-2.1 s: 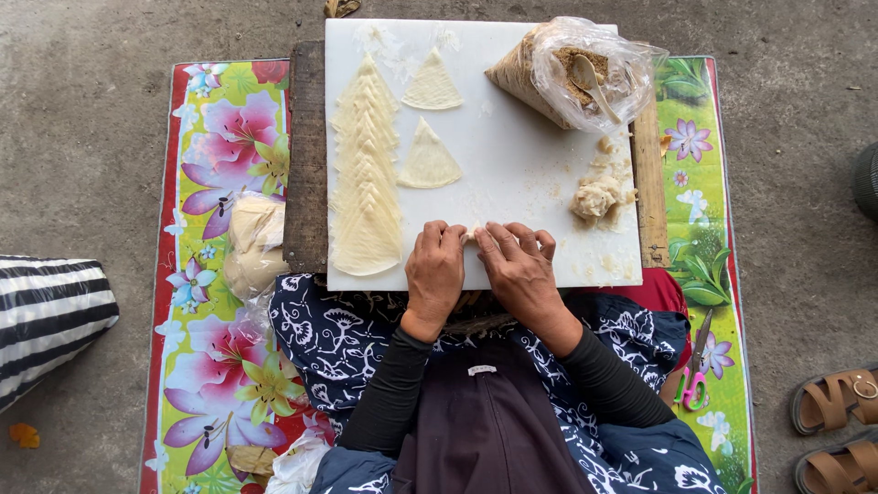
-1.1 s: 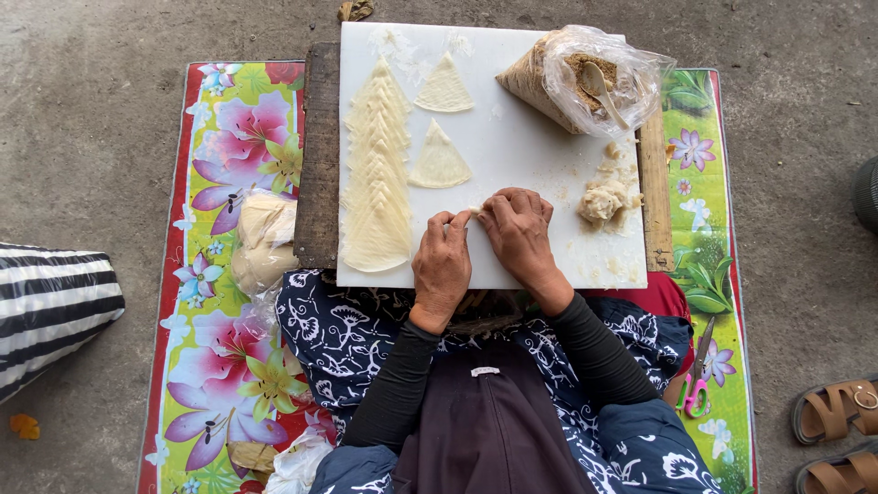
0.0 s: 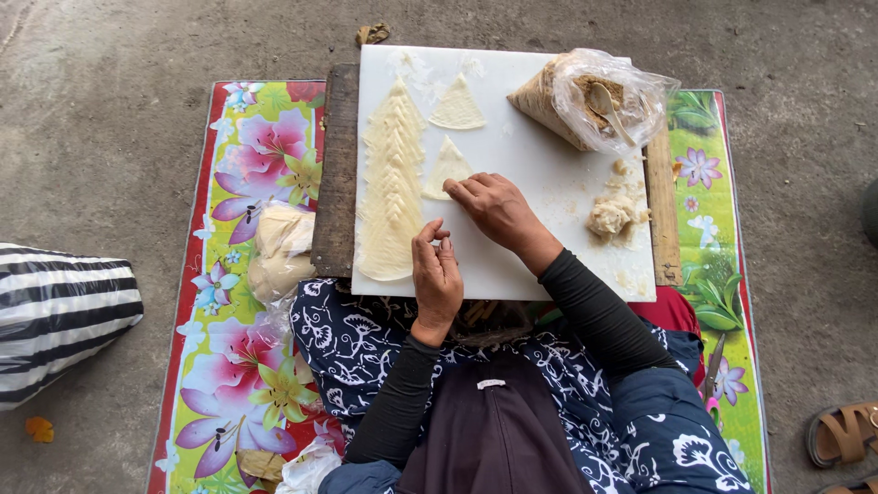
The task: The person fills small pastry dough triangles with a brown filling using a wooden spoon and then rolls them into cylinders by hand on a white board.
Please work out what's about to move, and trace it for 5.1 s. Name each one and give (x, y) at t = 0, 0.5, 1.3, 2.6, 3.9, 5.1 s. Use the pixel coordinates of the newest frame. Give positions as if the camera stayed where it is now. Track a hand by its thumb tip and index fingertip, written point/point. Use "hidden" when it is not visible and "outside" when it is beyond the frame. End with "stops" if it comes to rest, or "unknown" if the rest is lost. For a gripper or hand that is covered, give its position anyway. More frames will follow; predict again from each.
pastry dough triangle: (449, 172) (480, 196) (496, 239) stops
small wooden spoon: (609, 111) (609, 111) (609, 111) (608, 111) (542, 218) (511, 247)
left hand: (446, 242)/(439, 220) (449, 241)/(447, 223) (477, 250)/(466, 234) (474, 251)/(470, 247) (469, 244)/(463, 240) (466, 245)/(462, 239)
right hand: (461, 199)/(451, 186) (493, 218)/(486, 210) (638, 206)/(646, 197) (627, 134)/(629, 128) (577, 234)/(571, 227) (552, 260)/(537, 249)

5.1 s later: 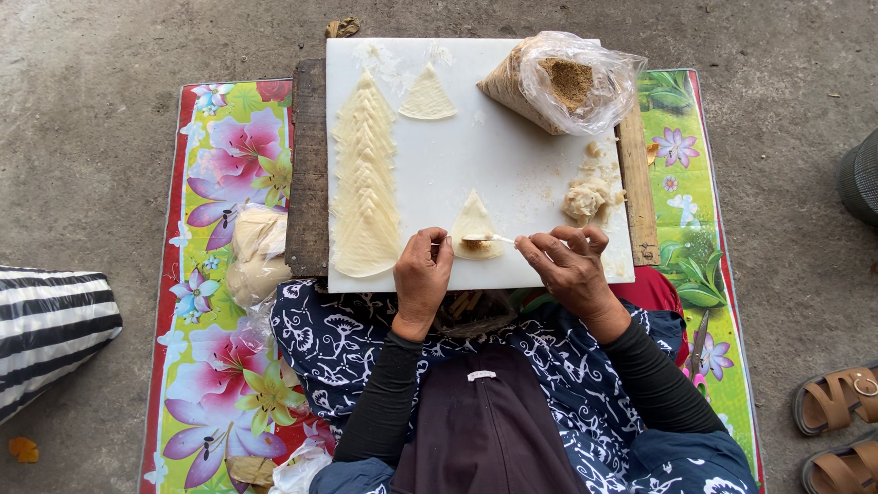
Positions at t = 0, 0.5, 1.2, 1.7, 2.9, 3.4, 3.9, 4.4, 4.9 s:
small wooden spoon: (491, 237) (494, 237) (506, 250) (497, 244) (576, 100) stops
left hand: (448, 239)/(443, 233) (448, 239)/(443, 234) (448, 240)/(444, 234) (448, 240)/(444, 235) (450, 240)/(446, 234) (458, 245)/(456, 235) (464, 247)/(460, 234) (466, 247)/(462, 234) (469, 248)/(467, 239)
right hand: (533, 249)/(517, 239) (537, 249)/(520, 239) (552, 258)/(535, 249) (540, 257)/(526, 248) (539, 225)/(539, 213) (506, 253)/(502, 242) (516, 254)/(513, 245) (488, 252)/(490, 241) (484, 251)/(485, 240)

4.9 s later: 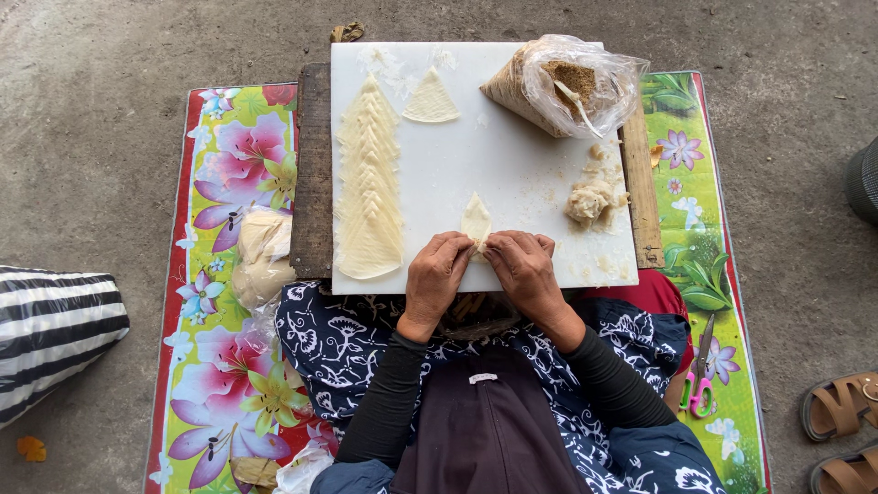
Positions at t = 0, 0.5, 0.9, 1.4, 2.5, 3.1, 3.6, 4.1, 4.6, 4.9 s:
left hand: (471, 250)/(469, 241) (472, 251)/(470, 243) (473, 253)/(471, 241) (474, 254)/(470, 241) (465, 242)/(467, 233) (466, 233)/(461, 228) (468, 242)/(466, 235) (469, 236)/(464, 233) stops
right hand: (486, 253)/(487, 242) (484, 256)/(483, 246) (489, 264)/(481, 246) (483, 261)/(481, 246) (482, 242)/(480, 231) (479, 243)/(480, 234) (480, 244)/(481, 233) (479, 244)/(480, 235) (478, 239)/(477, 230) (477, 236)/(480, 227)

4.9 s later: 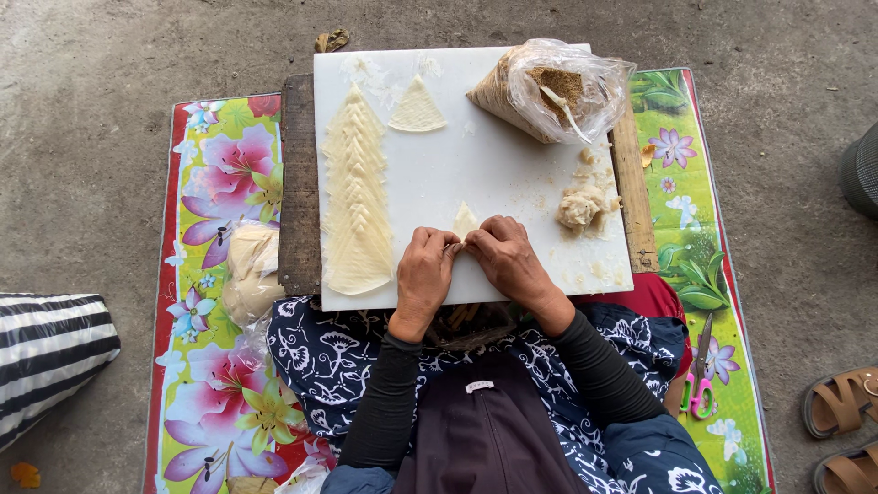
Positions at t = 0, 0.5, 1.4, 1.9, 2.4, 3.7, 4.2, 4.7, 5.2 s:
pastry dough triangle: (465, 225) (465, 225) (462, 221) (461, 219) (456, 216) (465, 227) (460, 221) (475, 247) hidden
left hand: (460, 245)/(453, 241) (460, 241)/(452, 240) (460, 234)/(452, 232) (459, 232)/(450, 228) (454, 229)/(447, 215) (458, 219)/(444, 195) (451, 215)/(437, 191) (432, 211)/(426, 191) (428, 211)/(424, 193)
right hand: (468, 249)/(470, 240) (470, 248)/(470, 239) (471, 236)/(470, 225) (476, 231)/(469, 220) (472, 228)/(468, 216) (458, 247)/(470, 200) (466, 237)/(460, 203) (479, 254)/(485, 231) (479, 337)/(483, 312)

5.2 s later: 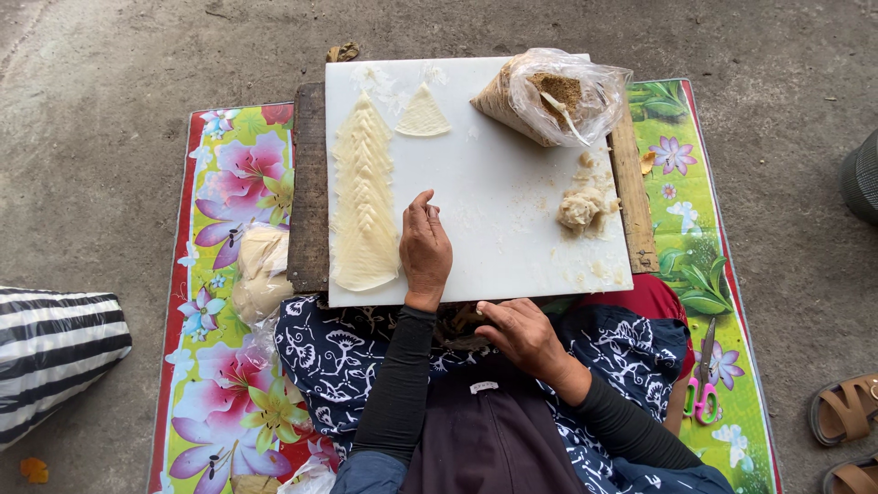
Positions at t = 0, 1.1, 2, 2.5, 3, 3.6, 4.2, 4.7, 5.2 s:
pastry dough triangle: (423, 115) (417, 109) (474, 238) stops
small wooden spoon: (564, 113) (564, 113) (564, 113) (564, 113) (560, 108) (570, 105) (570, 104) (578, 109) (555, 166)
left hand: (431, 209)/(427, 192) (434, 209)/(430, 193) (448, 222)/(441, 220) (461, 253)/(445, 245) (461, 246)/(449, 242) stops
right hand: (480, 330)/(483, 303) (437, 118)/(422, 105) (487, 259)/(482, 241) (534, 211)/(541, 192) (574, 146)/(578, 120) (583, 123)/(586, 123) (587, 121)/(586, 123) (598, 118)/(598, 115) (581, 184)/(578, 179)

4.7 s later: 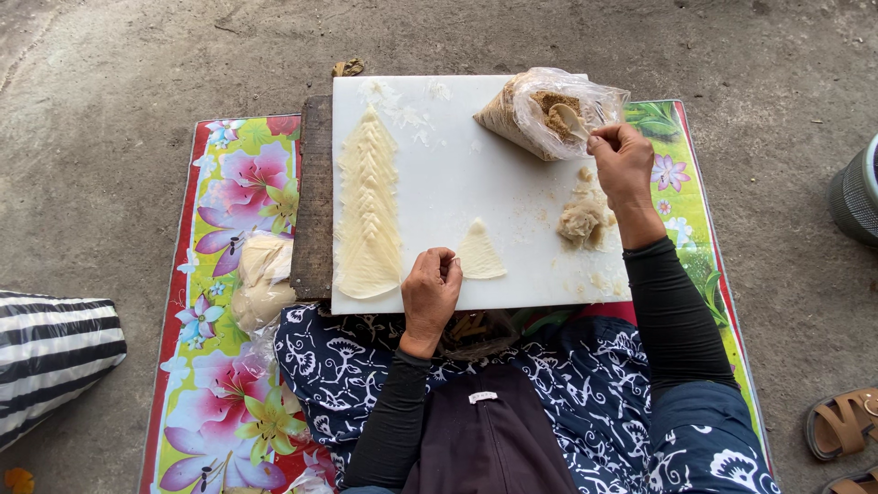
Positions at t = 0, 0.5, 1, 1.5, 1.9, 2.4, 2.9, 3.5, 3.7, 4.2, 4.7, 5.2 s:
small wooden spoon: (573, 128) (551, 181) (497, 258) (492, 255) (494, 254) (588, 135) (566, 128) stops
left hand: (457, 259)/(451, 257) (453, 257)/(449, 254) (451, 257)/(448, 253) (451, 258)/(449, 254) (447, 257)/(446, 251) (451, 258)/(448, 252) (457, 260)/(453, 253) (464, 267)/(459, 258) (467, 267)/(462, 258) (467, 270)/(467, 261) (470, 277)/(469, 261) (471, 281)/(469, 261)
right hand: (592, 137)/(592, 133) (576, 199)/(573, 194) (520, 262)/(520, 255) (520, 261)/(510, 253) (519, 261)/(514, 255) (604, 154)/(611, 154) (526, 260)/(527, 246) (488, 273)/(488, 262) (480, 273)/(481, 262) stops

